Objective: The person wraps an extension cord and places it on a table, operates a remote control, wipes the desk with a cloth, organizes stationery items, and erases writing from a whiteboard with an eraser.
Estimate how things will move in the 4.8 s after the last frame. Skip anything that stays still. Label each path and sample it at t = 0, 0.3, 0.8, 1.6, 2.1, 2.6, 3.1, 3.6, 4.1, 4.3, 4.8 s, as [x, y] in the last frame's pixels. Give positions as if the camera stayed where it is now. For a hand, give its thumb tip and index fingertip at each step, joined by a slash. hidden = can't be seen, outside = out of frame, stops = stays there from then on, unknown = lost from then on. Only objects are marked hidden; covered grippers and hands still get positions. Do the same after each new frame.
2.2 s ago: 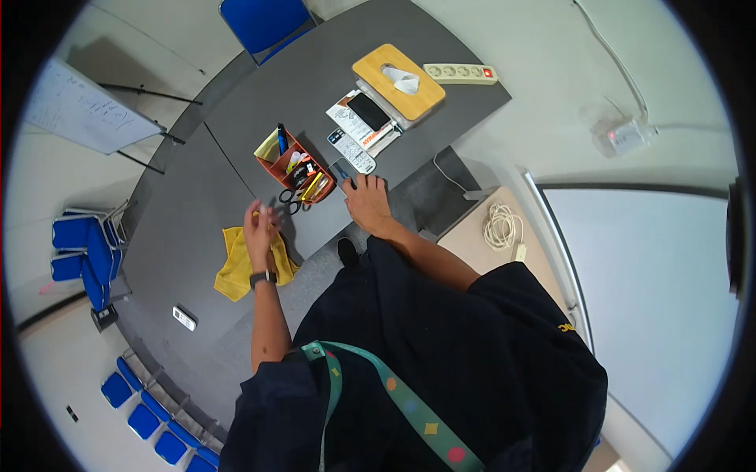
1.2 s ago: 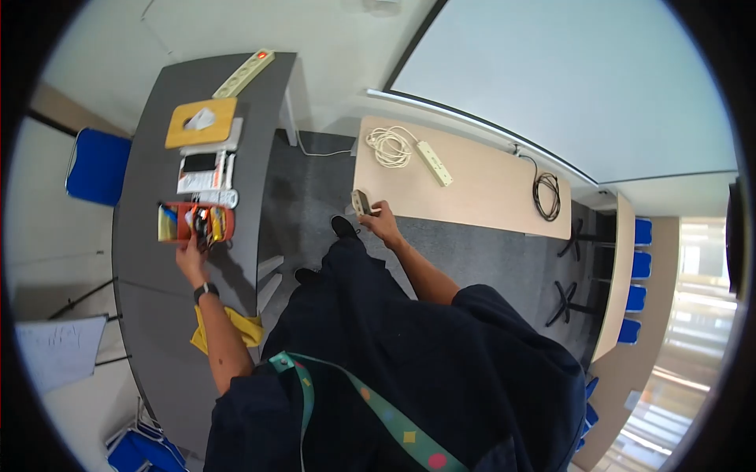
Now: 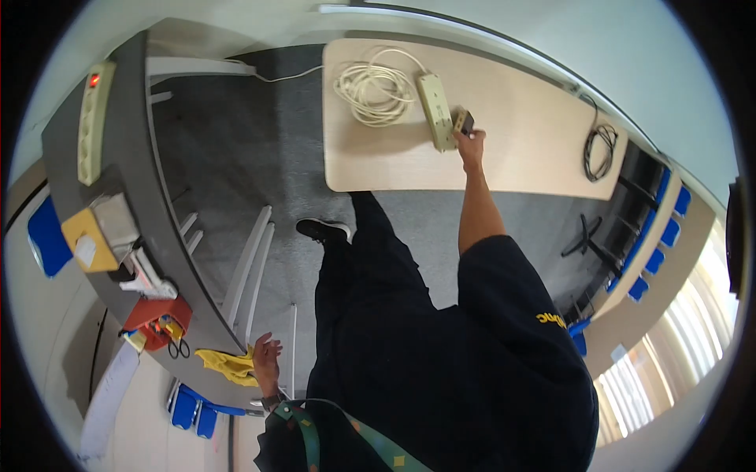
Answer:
blue-grey smartphone: [464, 123] [412, 117] [164, 287] [153, 293] stops
tissue box with wooden lid: [92, 240] [92, 240] [92, 240] [92, 240] [92, 240] [83, 245] [69, 239] stops
white markers with black caps: [145, 267] [145, 267] [145, 267] [145, 267] [145, 267] [145, 267] [145, 267] [144, 226] [145, 192] [113, 220] [130, 304]
left hand: [273, 342]/[270, 334] [276, 350]/[271, 344] [222, 366]/[217, 358] [215, 367]/[213, 360] [222, 362]/[222, 356] [227, 358]/[226, 353] [225, 360]/[225, 354] [226, 361]/[226, 356] [164, 388]/[159, 383] [125, 373]/[115, 371] [139, 367]/[131, 363]
right hand: [457, 132]/[472, 132] [396, 139]/[413, 124] [176, 322]/[151, 308] [157, 311]/[135, 310] [167, 297]/[142, 298] [109, 280]/[78, 280] [104, 288]/[100, 285] [106, 257]/[107, 247] [114, 238]/[113, 226] [97, 267]/[93, 253] [126, 354]/[124, 347]

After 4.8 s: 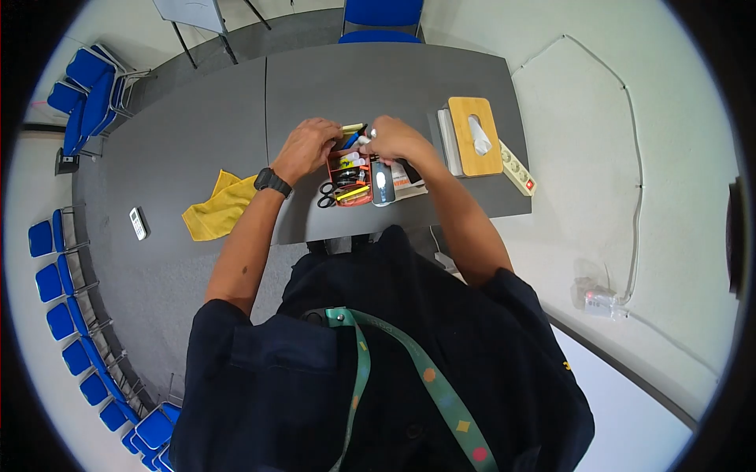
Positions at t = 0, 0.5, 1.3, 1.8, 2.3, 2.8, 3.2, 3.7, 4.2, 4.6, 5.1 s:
red desk organizer: [350, 169] [350, 169] [350, 169] [350, 169] [350, 169] [350, 169] [348, 167] [349, 169] [334, 174] [330, 183] [341, 182]
black-handled scissors: [332, 194] [332, 194] [332, 194] [332, 194] [333, 188] [342, 177] [342, 177] [342, 177] [322, 178] [316, 171] [354, 157]
white markers with black caps: [367, 138] [357, 133] [344, 135] [355, 134] [355, 134] [355, 134] [355, 134] [355, 134] [356, 149] [346, 200] [327, 202]
white and orange booklet: [404, 181] [404, 181] [404, 181] [404, 181] [404, 181] [404, 181] [404, 181] [402, 165] stops
left hand: [330, 144]/[340, 135] [344, 135]/[357, 116] [320, 144]/[325, 129] [325, 147]/[321, 122] [326, 200]/[322, 192] [322, 174]/[315, 162] [332, 182]/[328, 159] [333, 184]/[331, 165] [307, 179]/[315, 159] [310, 162]/[326, 156] [307, 180]/[306, 175]
right hand: [366, 147]/[374, 147] [361, 151]/[364, 141] [351, 135]/[346, 129] [343, 124]/[347, 110] [384, 200]/[390, 189] [394, 201]/[400, 189] [403, 209]/[408, 197] [417, 185]/[425, 160] [424, 194]/[436, 174] [412, 245]/[426, 225] [422, 190]/[435, 171]

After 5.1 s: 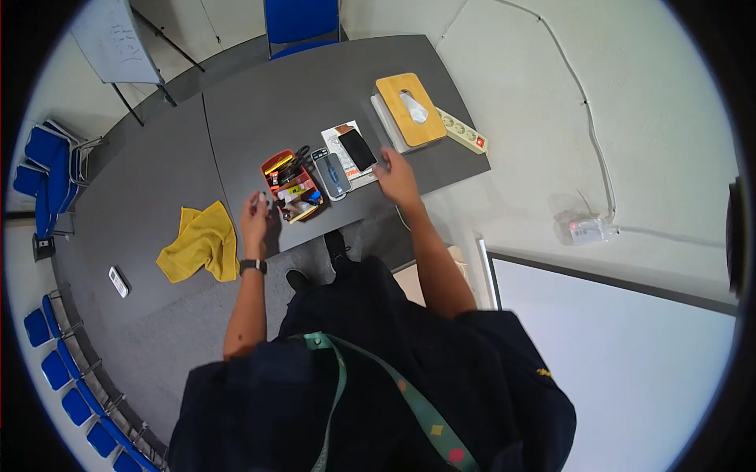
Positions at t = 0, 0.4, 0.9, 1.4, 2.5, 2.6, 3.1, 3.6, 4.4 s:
tissue box with wooden lid: [410, 109] [410, 109] [410, 109] [408, 127] [405, 138] stops
red desk organizer: [293, 186] [303, 182] [313, 181] [311, 182] [315, 178] stops
black-handled scissors: [300, 159] [316, 152] [329, 150] [327, 151] [324, 151] [324, 151] hidden hidden hidden
white markers with black caps: [285, 209] [293, 205] [300, 202] [299, 204] [314, 201] hidden hidden hidden hidden
yellow cloth: [200, 243] [200, 243] [200, 243] [200, 243] [198, 244] [197, 242] [249, 216] [150, 204] [130, 307]
small white remote control: [119, 281] [119, 281] [119, 281] [119, 281] [119, 281] [119, 281] [119, 281] [119, 281] [148, 393]
whiteboard eraser with black felt: [357, 149] [356, 153] [366, 160] stops
left hand: [260, 192]/[259, 189] [282, 188]/[284, 185] [287, 180]/[298, 189] [290, 180]/[294, 184] [247, 329]/[243, 329] [249, 359]/[247, 360] [221, 402]/[223, 402] [113, 297]/[100, 295] [152, 397]/[151, 397]
right hand: [370, 170]/[379, 149] [348, 149]/[353, 128] [372, 151]/[381, 131] [403, 159]/[418, 138] [207, 267]/[191, 251] [198, 270]/[183, 253] [207, 241]/[213, 218] [127, 239]/[125, 218] [126, 332]/[116, 321]

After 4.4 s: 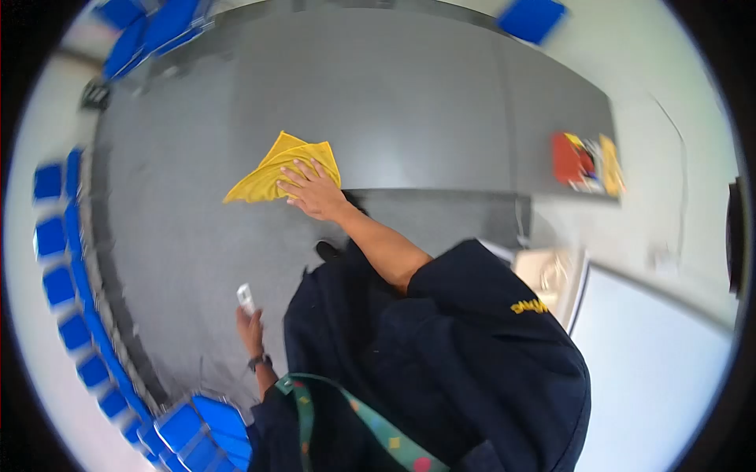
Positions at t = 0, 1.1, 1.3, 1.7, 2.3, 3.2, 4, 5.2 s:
yellow cloth: [289, 171] [257, 93] [300, 53] [346, 136] [272, 37] [339, 130] stops
small white remote control: [246, 300] [228, 310] [217, 341] [135, 268] [130, 130] outside [457, 45] [552, 160]
left hand: [259, 308]/[252, 306] [236, 315]/[229, 316] [219, 342]/[213, 343] [139, 273]/[137, 273] [134, 130]/[133, 127] outside outside outside
right hand: [295, 198]/[285, 176] [243, 110]/[241, 89] [275, 63]/[292, 46] [311, 114]/[336, 113] [250, 39]/[262, 26] outside [459, 37]/[459, 45] [589, 121]/[583, 128]

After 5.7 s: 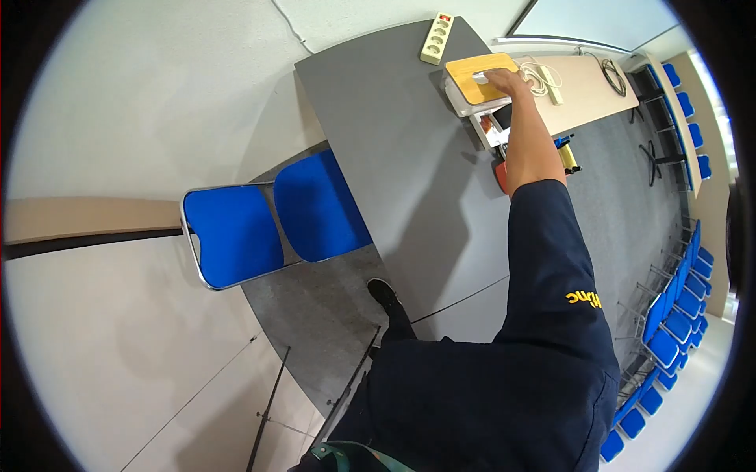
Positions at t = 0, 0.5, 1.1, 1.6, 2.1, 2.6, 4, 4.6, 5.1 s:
whiteboard eraser with black felt: [503, 117] [503, 117] [504, 116] [356, 213] hidden outside hidden hidden hidden
left hand: [335, 405]/[331, 404] [335, 406]/[332, 405] [347, 426]/[345, 424] [359, 436]/[355, 434] outside outside outside outside outside
right hand: [483, 71]/[491, 67] [525, 95]/[532, 93] [506, 99]/[516, 95] [382, 186]/[342, 176] unknown

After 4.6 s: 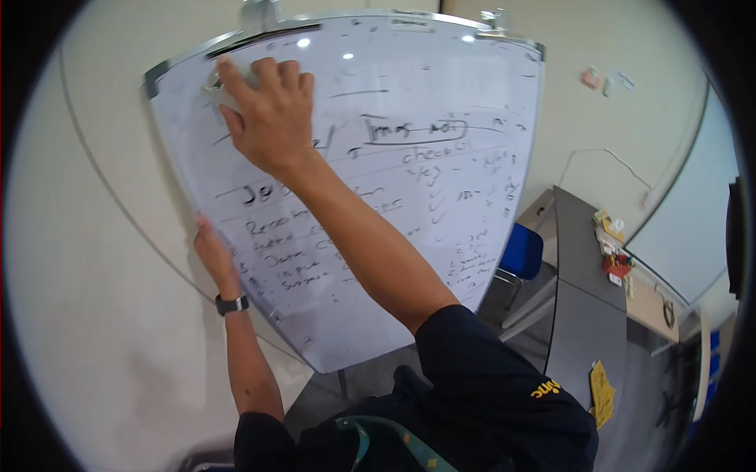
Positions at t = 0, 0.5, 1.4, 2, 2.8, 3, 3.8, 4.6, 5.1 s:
whiteboard eraser with black felt: [232, 85] [483, 60] [260, 83] [484, 90] [482, 111] [532, 133] [446, 151] [200, 139] [221, 146]
left hand: [197, 218]/[219, 223] [189, 222]/[206, 214] [194, 220]/[216, 214] [194, 219]/[219, 212] [189, 221]/[206, 215] [188, 225]/[204, 217] [190, 223]/[207, 216] [186, 233]/[216, 216] [191, 232]/[221, 218]
right hand: [238, 104]/[238, 58] [475, 71]/[492, 46] [251, 111]/[261, 59] [468, 94]/[497, 78] [475, 124]/[492, 99] [521, 132]/[543, 125] [446, 166]/[455, 141] [218, 161]/[194, 147] [246, 181]/[209, 175]

